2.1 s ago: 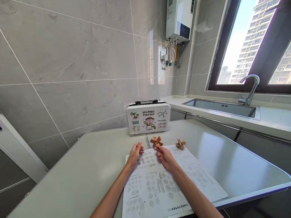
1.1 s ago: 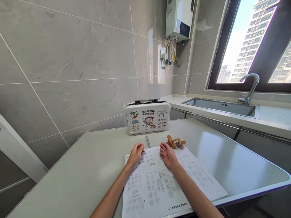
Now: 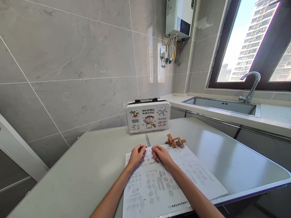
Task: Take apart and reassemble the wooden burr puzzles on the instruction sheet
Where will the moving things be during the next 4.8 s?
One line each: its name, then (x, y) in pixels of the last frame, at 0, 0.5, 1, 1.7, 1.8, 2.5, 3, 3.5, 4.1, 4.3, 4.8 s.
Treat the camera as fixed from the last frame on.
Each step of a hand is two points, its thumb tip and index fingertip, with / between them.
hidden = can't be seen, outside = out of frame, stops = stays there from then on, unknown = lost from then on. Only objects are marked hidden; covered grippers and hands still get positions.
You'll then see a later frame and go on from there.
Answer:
small wooden block burr puzzle: (181, 142) (181, 142) (181, 142) (181, 142) (181, 142) (182, 142) (181, 142) (184, 136) (152, 141) (148, 145) (149, 145)
left hand: (146, 147)/(147, 148) (147, 146)/(148, 148) (147, 147)/(147, 148) (147, 147)/(148, 148) (147, 146)/(148, 148) (146, 147)/(148, 149) (147, 147)/(148, 149) (147, 147)/(148, 149) (146, 143)/(149, 144) (145, 143)/(152, 145) (146, 143)/(153, 146)
right hand: (152, 147)/(153, 151) (152, 147)/(153, 151) (152, 147)/(153, 151) (160, 143)/(161, 146) (161, 143)/(162, 146) (176, 142)/(180, 142) (175, 142)/(181, 139) (173, 141)/(178, 136) (155, 152)/(152, 142) (152, 156)/(147, 149) (149, 150)/(146, 153)

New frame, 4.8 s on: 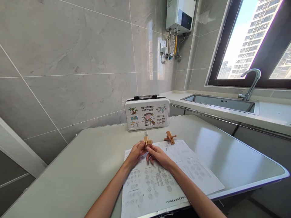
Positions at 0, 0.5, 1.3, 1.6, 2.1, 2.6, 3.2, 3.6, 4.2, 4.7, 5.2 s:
right hand: (147, 147)/(145, 150) (147, 150)/(146, 153) (150, 146)/(148, 144) (150, 145)/(148, 144) (150, 145)/(149, 143) (151, 144)/(150, 141) (151, 143)/(152, 141) (152, 143)/(152, 141) (151, 144)/(150, 143) (150, 145)/(149, 145) (151, 146)/(154, 148)

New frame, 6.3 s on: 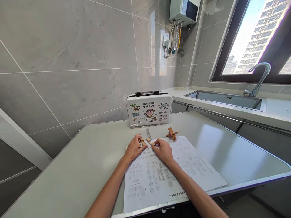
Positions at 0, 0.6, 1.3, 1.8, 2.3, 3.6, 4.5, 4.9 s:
wooden three-slat cross puzzle: (172, 134) (172, 134) (172, 134) (172, 134) (172, 134) (164, 131) (149, 142) (150, 144)
small wooden block burr puzzle: (145, 142) (145, 145) (143, 147) (140, 145) (138, 144) hidden (129, 144) (129, 144)
left hand: (147, 146)/(142, 135) (149, 150)/(147, 138) (148, 148)/(147, 143) (144, 145)/(143, 141) (140, 144)/(140, 143) (138, 141)/(140, 139) (148, 143)/(150, 142) (154, 153)/(150, 138)
right hand: (153, 145)/(155, 146) (151, 146)/(152, 147) (150, 147)/(148, 146) (153, 144)/(151, 145) (156, 140)/(157, 140) (161, 137)/(161, 133) (155, 139)/(155, 146) (155, 139)/(155, 145)

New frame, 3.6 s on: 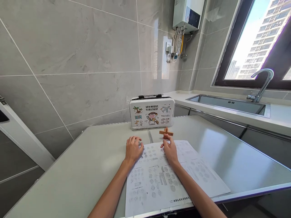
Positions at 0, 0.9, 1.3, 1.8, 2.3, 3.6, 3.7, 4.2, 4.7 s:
wooden three-slat cross puzzle: (166, 134) (152, 144) (152, 146) (151, 148) (151, 148) (152, 146) (152, 146) (151, 143) (152, 143)
left hand: (141, 143)/(142, 142) (150, 146)/(152, 144) (156, 155)/(152, 141) (156, 157)/(152, 140) (156, 156)/(153, 140) (158, 157)/(153, 139) (158, 156)/(153, 138) (157, 153)/(152, 138) (157, 152)/(152, 137)
right hand: (164, 140)/(163, 136) (157, 142)/(157, 149) (157, 142)/(157, 148) (156, 143)/(156, 149) (154, 144)/(154, 146) (156, 142)/(154, 144) (156, 142)/(154, 144) (156, 142)/(156, 145) (156, 142)/(156, 146)

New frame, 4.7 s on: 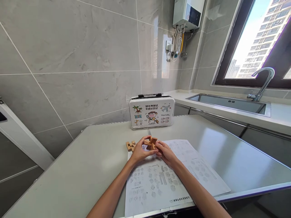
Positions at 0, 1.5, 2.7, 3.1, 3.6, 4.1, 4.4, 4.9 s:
wooden three-slat cross puzzle: (151, 143) (158, 145) (158, 146) (159, 146) (159, 147) (156, 144) stops
left hand: (157, 151)/(152, 137) (159, 148)/(155, 137) (164, 155)/(155, 137) (164, 156)/(156, 137) (162, 156)/(157, 138) (159, 154)/(154, 135) stops

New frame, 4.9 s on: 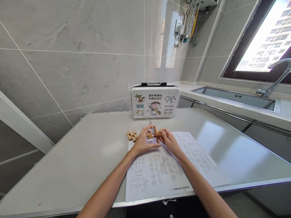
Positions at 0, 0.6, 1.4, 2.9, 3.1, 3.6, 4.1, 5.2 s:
wooden three-slat cross puzzle: (156, 135) (154, 135) (160, 130) (155, 132) (155, 132) (158, 132) (160, 132) (160, 131)
flat notched wooden puzzle slat: hidden hidden (147, 134) (145, 142) (145, 142) (145, 142) hidden hidden
left hand: (160, 145)/(154, 124) (155, 134)/(152, 127) (152, 139)/(145, 129) (150, 128)/(148, 135) (150, 127)/(147, 134) (150, 128)/(148, 134) stops

